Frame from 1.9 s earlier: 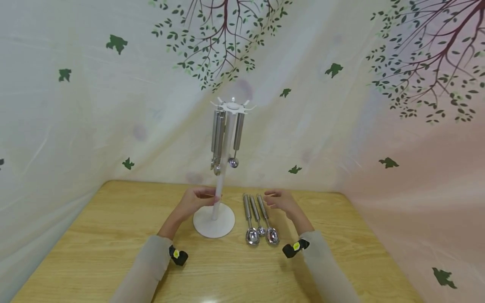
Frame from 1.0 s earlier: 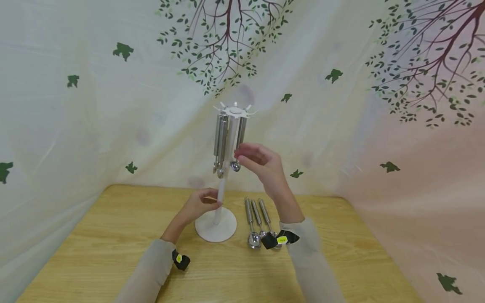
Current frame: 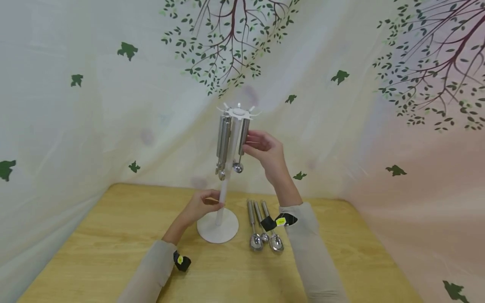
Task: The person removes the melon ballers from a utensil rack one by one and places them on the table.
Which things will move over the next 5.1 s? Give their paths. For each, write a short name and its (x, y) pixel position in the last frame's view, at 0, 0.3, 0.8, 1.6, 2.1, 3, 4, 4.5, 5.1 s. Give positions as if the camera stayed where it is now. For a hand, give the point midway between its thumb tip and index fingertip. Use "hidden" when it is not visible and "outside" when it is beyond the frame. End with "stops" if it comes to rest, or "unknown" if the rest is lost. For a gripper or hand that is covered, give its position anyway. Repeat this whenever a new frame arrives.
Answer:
steel melon baller: (243, 144) (242, 142) (243, 144) (245, 145) (247, 145) (254, 141) (259, 156) (272, 171) (285, 194)
right hand: (246, 140) (243, 140) (244, 141) (247, 139) (249, 139) (255, 136) (260, 152) (273, 167) (286, 189)

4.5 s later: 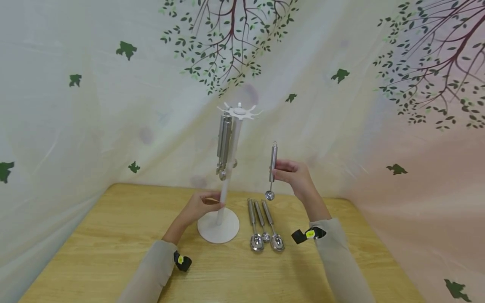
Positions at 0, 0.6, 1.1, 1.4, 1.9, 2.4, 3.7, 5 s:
steel melon baller: (273, 171) (286, 193) (284, 210) (282, 216) (280, 218) stops
right hand: (274, 167) (286, 189) (284, 206) (283, 210) (280, 211) (278, 212) (279, 215) (280, 202)

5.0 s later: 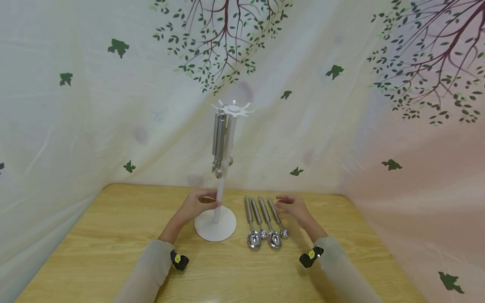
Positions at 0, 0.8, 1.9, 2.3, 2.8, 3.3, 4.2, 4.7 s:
small steel melon baller: (221, 149) (221, 149) (221, 148) (220, 148) (220, 148) (221, 149) (217, 150) (228, 161)
right hand: (277, 200) (245, 161) (222, 141) (221, 141) (220, 140) (221, 141) (219, 143) (230, 156)

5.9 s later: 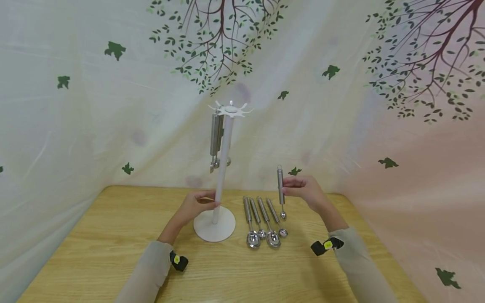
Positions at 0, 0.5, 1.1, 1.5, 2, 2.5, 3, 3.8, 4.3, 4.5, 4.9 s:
small steel melon baller: (281, 193) (291, 204) (288, 210) (285, 214) (284, 214) stops
right hand: (282, 187) (291, 196) (288, 203) (285, 206) (283, 206) stops

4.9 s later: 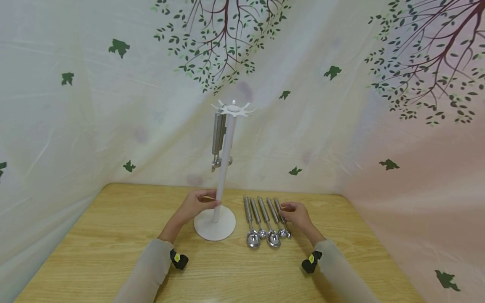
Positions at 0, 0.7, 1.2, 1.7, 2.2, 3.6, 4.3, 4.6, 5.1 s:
steel melon baller: (227, 141) (227, 141) (227, 141) (227, 141) (227, 141) (241, 144) stops
right hand: (281, 209) (277, 196) (261, 167) (241, 140) (234, 131) (242, 137) stops

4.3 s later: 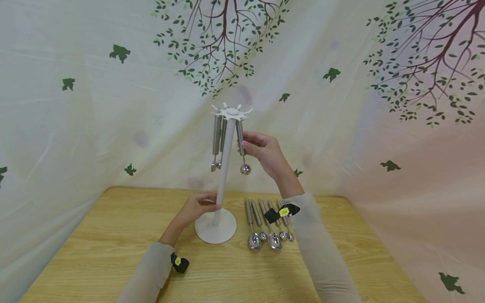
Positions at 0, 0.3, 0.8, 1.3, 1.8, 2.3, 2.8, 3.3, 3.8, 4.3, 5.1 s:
steel melon baller: (241, 146) (242, 146) (239, 145) (239, 144) (240, 143) (241, 141) (244, 140) (253, 147) (267, 165) (283, 181) (296, 208)
right hand: (242, 140) (243, 140) (241, 139) (241, 137) (243, 136) (243, 134) (245, 134) (254, 145) (268, 163) (284, 179) (296, 203)

